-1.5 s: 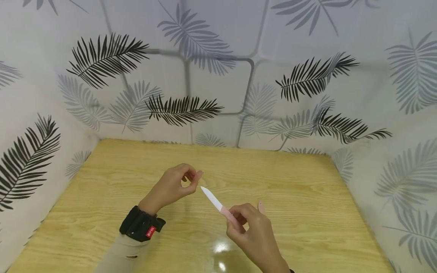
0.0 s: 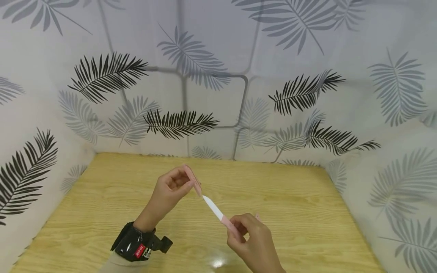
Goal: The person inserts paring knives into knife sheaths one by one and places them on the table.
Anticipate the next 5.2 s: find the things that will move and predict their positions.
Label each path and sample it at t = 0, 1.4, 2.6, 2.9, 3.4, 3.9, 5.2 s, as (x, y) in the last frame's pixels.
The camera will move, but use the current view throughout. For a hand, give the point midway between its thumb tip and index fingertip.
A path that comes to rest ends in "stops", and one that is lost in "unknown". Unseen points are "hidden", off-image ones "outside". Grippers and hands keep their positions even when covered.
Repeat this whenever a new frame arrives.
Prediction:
pink knife sheath: (193, 180) (190, 183) (191, 188) (191, 187) (196, 194) (200, 198) (204, 204)
left hand: (197, 178) (196, 180) (196, 183) (197, 184) (201, 188) (206, 193) (208, 198)

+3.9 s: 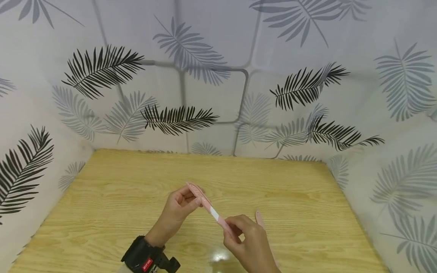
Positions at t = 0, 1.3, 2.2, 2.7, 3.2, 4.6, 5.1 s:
white-bladed paring knife with pink handle: (218, 218) (218, 218) (217, 217) (216, 219) (215, 219) (235, 207) (272, 206)
pink knife sheath: (199, 196) (203, 202) (205, 204) (204, 205) (203, 204) (225, 190) (265, 190)
left hand: (205, 191) (208, 196) (210, 199) (209, 200) (208, 198) (200, 197) (197, 197)
right hand: (226, 220) (225, 220) (225, 220) (224, 221) (222, 220) (239, 211) (272, 209)

